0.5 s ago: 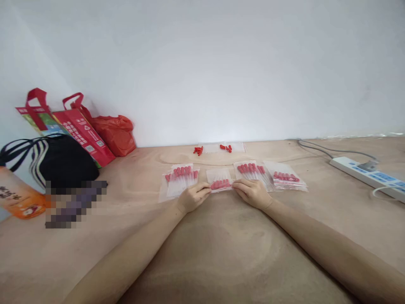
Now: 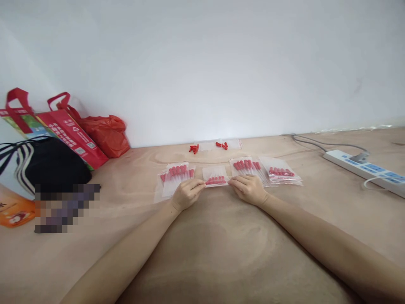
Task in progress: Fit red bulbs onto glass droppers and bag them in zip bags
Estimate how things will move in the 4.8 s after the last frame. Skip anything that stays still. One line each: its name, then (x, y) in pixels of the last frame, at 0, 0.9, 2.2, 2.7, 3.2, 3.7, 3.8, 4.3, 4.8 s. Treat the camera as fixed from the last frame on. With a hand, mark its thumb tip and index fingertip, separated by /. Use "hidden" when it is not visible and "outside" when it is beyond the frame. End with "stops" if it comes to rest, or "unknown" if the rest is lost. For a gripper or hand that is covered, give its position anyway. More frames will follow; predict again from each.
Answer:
zip bag of red-bulb droppers: (215, 177) (212, 177) (214, 178) (215, 177) (222, 179) (278, 165) stops
zip bag of red-bulb droppers: (244, 169) (244, 169) (244, 169) (244, 169) (244, 169) (244, 169) (246, 170) (217, 174) (208, 186)
left hand: (204, 187)/(207, 187) (214, 189)/(218, 187) (205, 187)/(207, 187) (203, 187)/(203, 188) (206, 192)/(208, 182) (241, 177)/(239, 169) (253, 178)/(250, 165) (231, 186)/(229, 175) (202, 171)/(202, 169)
right hand: (232, 184)/(229, 186) (222, 188)/(221, 187) (229, 185)/(226, 186) (230, 184)/(228, 186) (228, 179)/(230, 171) (285, 164)/(285, 157) (287, 166)/(287, 160) (248, 177)/(245, 170) (228, 179)/(232, 169)

